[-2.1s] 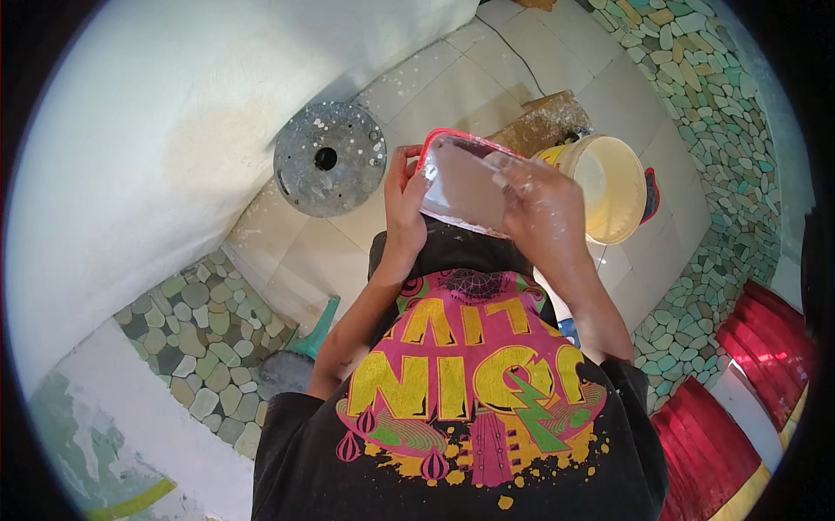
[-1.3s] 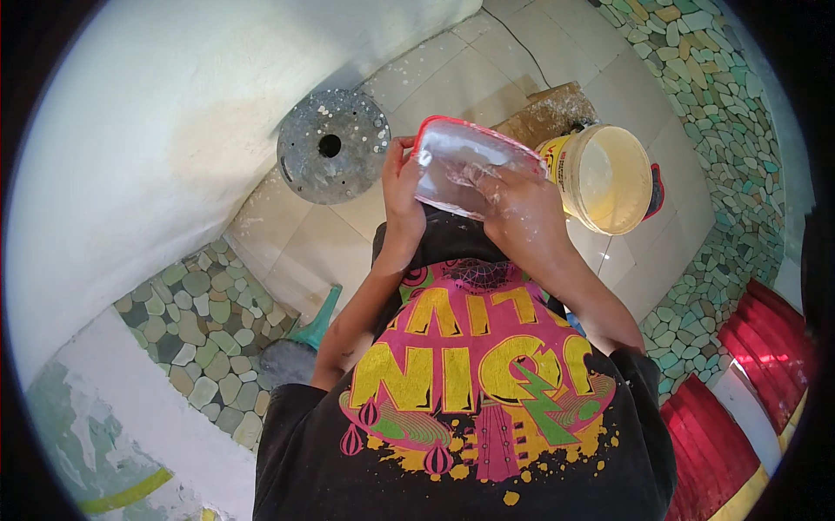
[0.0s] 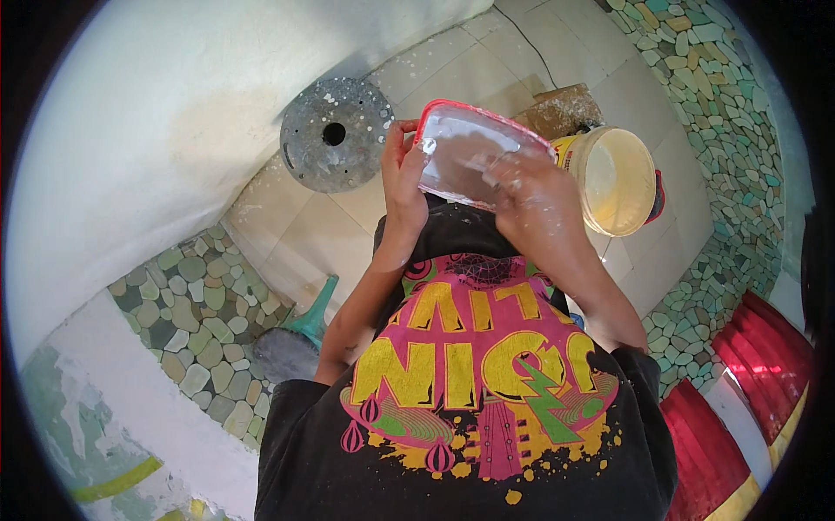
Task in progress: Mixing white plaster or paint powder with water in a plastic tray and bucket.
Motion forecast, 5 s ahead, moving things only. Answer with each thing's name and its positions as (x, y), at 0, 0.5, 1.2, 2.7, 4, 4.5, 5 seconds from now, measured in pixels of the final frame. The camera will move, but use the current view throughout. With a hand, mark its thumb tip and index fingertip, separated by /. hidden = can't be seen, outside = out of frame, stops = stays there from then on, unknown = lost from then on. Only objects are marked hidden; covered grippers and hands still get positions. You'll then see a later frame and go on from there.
red-rimmed plastic paint tray: (480, 158) (479, 159) (477, 157) (483, 156) (498, 151) stops
small paint-covered brush: (488, 169) (488, 177) (481, 164) (494, 147) (492, 152) (508, 151) (508, 144)
left hand: (417, 142)/(425, 127) (420, 143)/(427, 126) (415, 140)/(423, 124) (423, 141)/(429, 126) (439, 132)/(446, 121) stops
right hand: (507, 188)/(482, 161) (509, 194)/(486, 167) (502, 184)/(482, 159) (505, 165)/(484, 139) (516, 167)/(497, 142) (525, 180)/(498, 148) (522, 168)/(503, 144)

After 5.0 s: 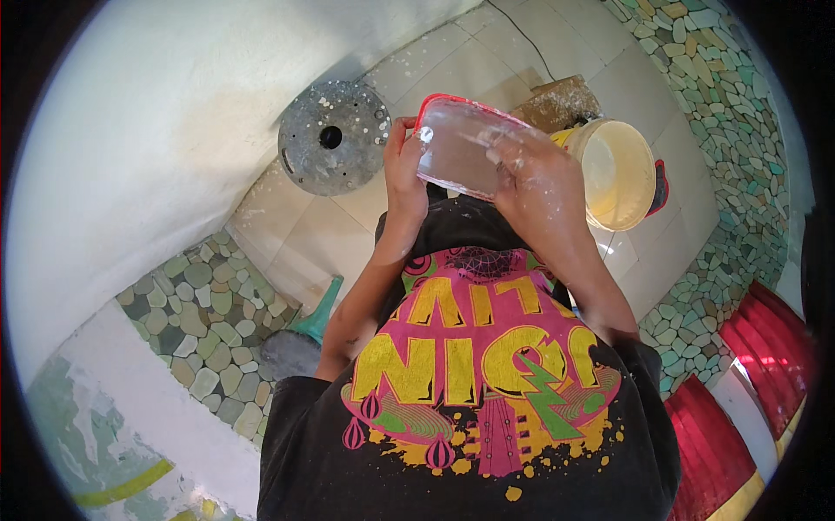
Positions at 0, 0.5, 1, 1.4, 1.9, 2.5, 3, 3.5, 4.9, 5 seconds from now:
small paint-covered brush: (491, 146) (490, 132) (489, 152) (488, 134) (488, 130) (481, 154) (504, 126) (500, 143) (496, 152) (484, 149)
right hand: (506, 170)/(485, 147) (512, 151)/(491, 122) (503, 158)/(484, 133) (500, 164)/(476, 139) (493, 154)/(475, 130) (504, 161)/(477, 136) (530, 146)/(504, 120) (518, 151)/(496, 134) (512, 151)/(495, 135) (501, 170)/(488, 157)

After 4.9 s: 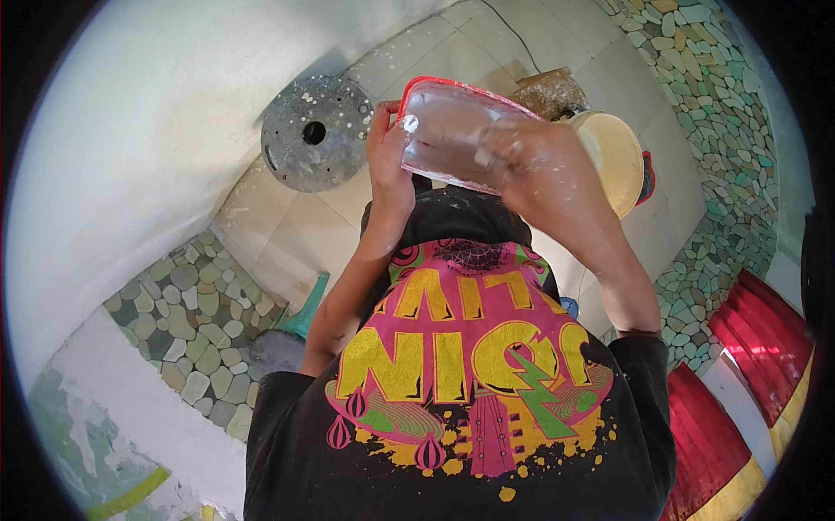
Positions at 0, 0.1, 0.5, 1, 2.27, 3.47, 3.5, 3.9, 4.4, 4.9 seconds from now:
red-rimmed plastic paint tray: (467, 135) (465, 138) (457, 140) (457, 148) (461, 135) (466, 122) (467, 123) (475, 129) (474, 141) (472, 152)
small paint-covered brush: (483, 147) (469, 144) (478, 141) (470, 132) (446, 138) (521, 113) (518, 115) (483, 137) (477, 152) (481, 162)
left hand: (398, 122)/(409, 109) (400, 121)/(412, 109) (390, 127)/(404, 115) (400, 129)/(409, 118) (395, 119)/(408, 111) (399, 118)/(405, 102) (399, 118)/(405, 102) (410, 122)/(413, 105) (406, 131)/(415, 118) (409, 144)/(424, 128)
right hand: (498, 146)/(482, 130) (487, 165)/(473, 152) (493, 154)/(482, 140) (490, 150)/(467, 130) (470, 161)/(456, 132) (520, 129)/(513, 106) (521, 129)/(514, 107) (497, 154)/(483, 132) (493, 167)/(483, 143) (504, 176)/(486, 161)

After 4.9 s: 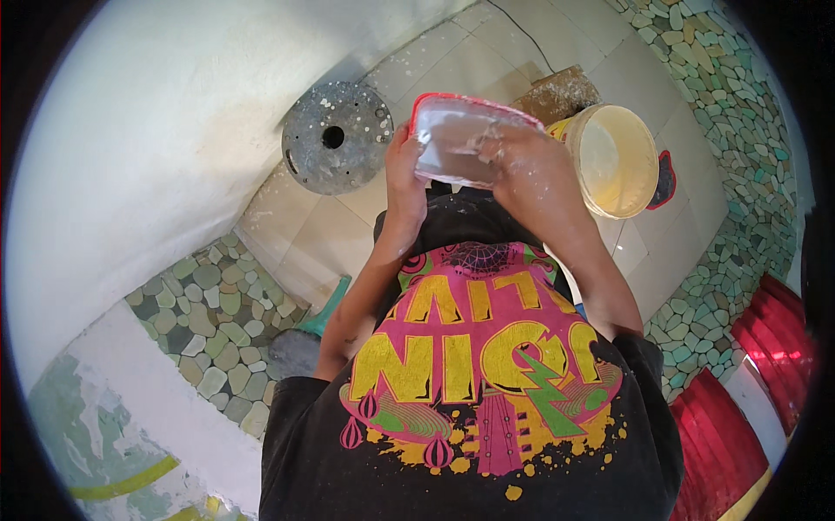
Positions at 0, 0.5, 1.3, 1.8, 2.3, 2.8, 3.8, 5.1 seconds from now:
red-rimmed plastic paint tray: (475, 142) (485, 141) (541, 125) (545, 118) (541, 96) (534, 80) (533, 90) (526, 102)
small paint-covered brush: (480, 148) (499, 137) (570, 123) (568, 119) (578, 78) (557, 76) (548, 85) (563, 74)
left hand: (411, 136)/(428, 121) (420, 137)/(435, 124) (489, 113)/(498, 102) (483, 110)/(497, 99) (483, 84)/(491, 78) (474, 68)/(485, 64) (464, 82)/(475, 72) (467, 99)/(477, 93)
right hand: (503, 162)/(484, 147) (524, 151)/(501, 133) (593, 140)/(573, 120) (589, 140)/(568, 119) (597, 97)/(577, 74) (580, 91)/(556, 72) (577, 94)/(554, 79) (579, 88)/(562, 68)

